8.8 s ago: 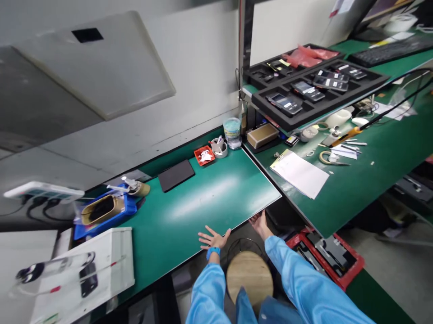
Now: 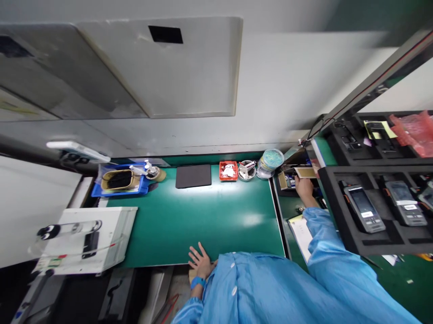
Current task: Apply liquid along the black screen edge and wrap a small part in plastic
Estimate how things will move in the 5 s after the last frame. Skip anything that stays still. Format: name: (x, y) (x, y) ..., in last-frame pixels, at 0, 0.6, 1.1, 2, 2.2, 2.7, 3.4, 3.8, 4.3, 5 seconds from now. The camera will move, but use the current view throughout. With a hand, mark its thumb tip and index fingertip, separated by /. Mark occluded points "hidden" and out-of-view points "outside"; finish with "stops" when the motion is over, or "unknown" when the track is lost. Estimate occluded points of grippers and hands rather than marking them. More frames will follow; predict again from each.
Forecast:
black-handled scissors: hidden (260, 207) (243, 225) (245, 217) (246, 217) (244, 218) (240, 216) stops
small white strip: hidden hidden (251, 220) (247, 215) (249, 215) (248, 216) (241, 214) stops
left hand: (211, 260)/(199, 244) (248, 213)/(251, 216) (247, 219)/(247, 218) (250, 233)/(246, 213) (251, 234)/(247, 214) (248, 233)/(243, 213) (247, 231)/(242, 211) stops

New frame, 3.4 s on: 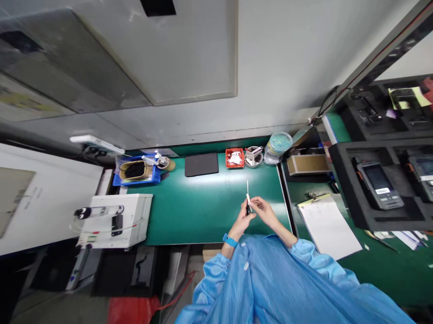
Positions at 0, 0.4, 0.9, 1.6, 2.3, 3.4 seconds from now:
black-handled scissors: (248, 202) (249, 202) (249, 201) (247, 201) (245, 201) (225, 211)
right hand: (248, 203)/(248, 204) (246, 204)/(247, 206) (247, 203)/(247, 205) (247, 203)/(246, 205) (250, 199)/(248, 203) (296, 169)/(291, 171)

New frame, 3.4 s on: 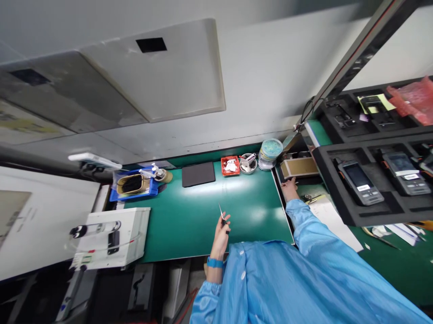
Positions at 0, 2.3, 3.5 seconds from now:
black-handled scissors: (223, 219) (220, 223) (209, 274)
left hand: (228, 227)/(225, 213) (226, 226)/(223, 216) (211, 269)/(209, 263)
right hand: (289, 173)/(285, 175) (299, 179)/(309, 171) (274, 181)/(277, 175)

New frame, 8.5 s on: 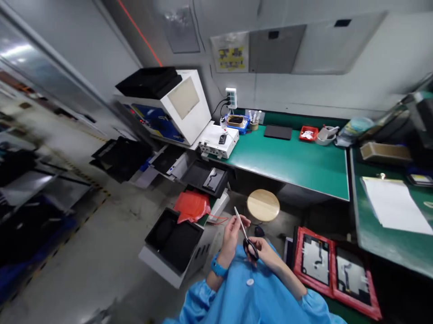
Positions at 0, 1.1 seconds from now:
black-handled scissors: (247, 241) outside
left hand: (242, 214)/(246, 220) outside
right hand: (249, 248)/(249, 251) outside

